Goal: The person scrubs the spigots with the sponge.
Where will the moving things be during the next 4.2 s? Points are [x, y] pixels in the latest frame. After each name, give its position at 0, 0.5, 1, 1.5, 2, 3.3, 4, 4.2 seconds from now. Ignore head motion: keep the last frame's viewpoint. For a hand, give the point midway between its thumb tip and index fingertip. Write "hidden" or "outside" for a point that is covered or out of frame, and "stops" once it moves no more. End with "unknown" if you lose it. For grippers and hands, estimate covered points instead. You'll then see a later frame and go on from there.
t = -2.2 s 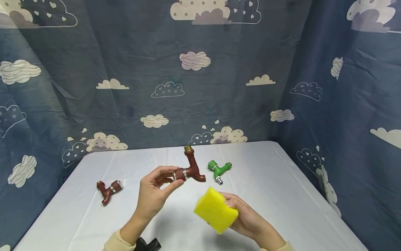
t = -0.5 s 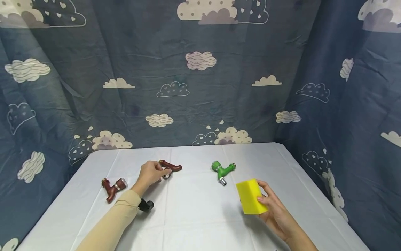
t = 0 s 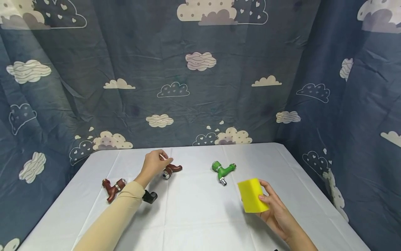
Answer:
green spigot: [222, 172] [222, 172] [222, 172] [222, 172] [224, 171] [219, 171] [206, 192] [203, 192]
yellow sponge: [253, 196] [255, 195] [258, 193] [259, 193] [259, 194] [256, 195] [226, 199] [217, 201]
left hand: [176, 159] [198, 157] [212, 159] [221, 163] [224, 165] [217, 167] [205, 185] [207, 190]
right hand: [261, 187] [264, 186] [268, 184] [268, 185] [267, 186] [264, 187] [229, 202] [220, 207]

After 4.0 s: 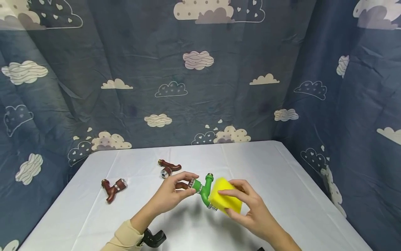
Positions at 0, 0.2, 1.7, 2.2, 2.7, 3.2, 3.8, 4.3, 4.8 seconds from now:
green spigot: [204, 190] [201, 190] [212, 207] [208, 189] [201, 178] [202, 182] [205, 193] [203, 218] [205, 214]
yellow sponge: [225, 197] [216, 199] [229, 198] [222, 207] [226, 193] [224, 191] [217, 204] [218, 200] [217, 199]
left hand: [204, 184] [206, 188] [207, 197] [202, 185] [197, 181] [205, 189] [210, 194] [206, 199] [203, 197]
right hand: [228, 200] [219, 205] [235, 186] [228, 192] [234, 187] [226, 195] [219, 208] [223, 205] [224, 198]

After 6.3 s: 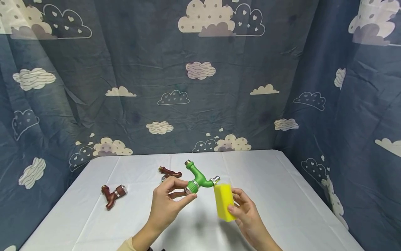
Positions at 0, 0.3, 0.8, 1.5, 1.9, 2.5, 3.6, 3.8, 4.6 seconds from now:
green spigot: [200, 180] [202, 183] [201, 186] [198, 187] [205, 196] [199, 211] [199, 224] [207, 220] [207, 194]
yellow sponge: [224, 202] [220, 205] [220, 204] [218, 207] [215, 212] [214, 214] [221, 205] [223, 202] [221, 210]
left hand: [199, 190] [203, 194] [203, 195] [201, 192] [207, 199] [205, 204] [197, 209] [201, 209] [200, 191]
right hand: [231, 198] [225, 202] [223, 207] [221, 212] [217, 216] [217, 218] [227, 202] [231, 196] [228, 198]

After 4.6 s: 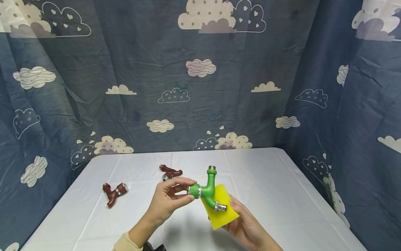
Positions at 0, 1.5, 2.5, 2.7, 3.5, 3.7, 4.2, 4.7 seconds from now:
green spigot: [207, 192] [203, 199] [208, 232] [219, 225] [215, 200] [211, 194] [207, 190] [195, 177]
yellow sponge: [221, 208] [213, 214] [225, 207] [224, 204] [225, 204] [227, 199] [227, 198] [218, 206]
left hand: [200, 190] [206, 201] [205, 213] [210, 214] [206, 198] [203, 194] [201, 189] [190, 179]
right hand: [228, 196] [217, 217] [233, 202] [235, 201] [231, 196] [234, 193] [232, 195] [226, 209]

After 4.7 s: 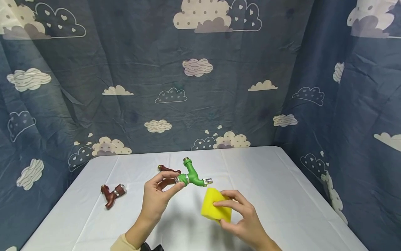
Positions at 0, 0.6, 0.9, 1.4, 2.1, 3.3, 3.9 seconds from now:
green spigot: [192, 177] [204, 200] [203, 189] [195, 184] [199, 210] [212, 199] [203, 181]
yellow sponge: [216, 206] [220, 207] [221, 214] [229, 201] [214, 197] [208, 203] [211, 207]
left hand: [188, 179] [198, 193] [195, 189] [192, 180] [201, 195] [202, 197] [196, 190]
right hand: [224, 208] [226, 206] [225, 200] [234, 197] [220, 201] [215, 194] [218, 197]

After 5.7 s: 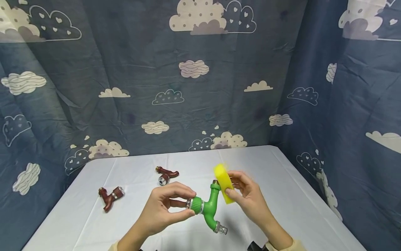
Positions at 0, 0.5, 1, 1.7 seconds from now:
green spigot: [209, 208] [208, 196] [195, 178] [183, 186]
yellow sponge: [224, 183] [204, 201] [208, 208] [230, 199]
left hand: [200, 203] [199, 197] [189, 184] [185, 193]
right hand: [229, 181] [211, 190] [216, 199] [237, 194]

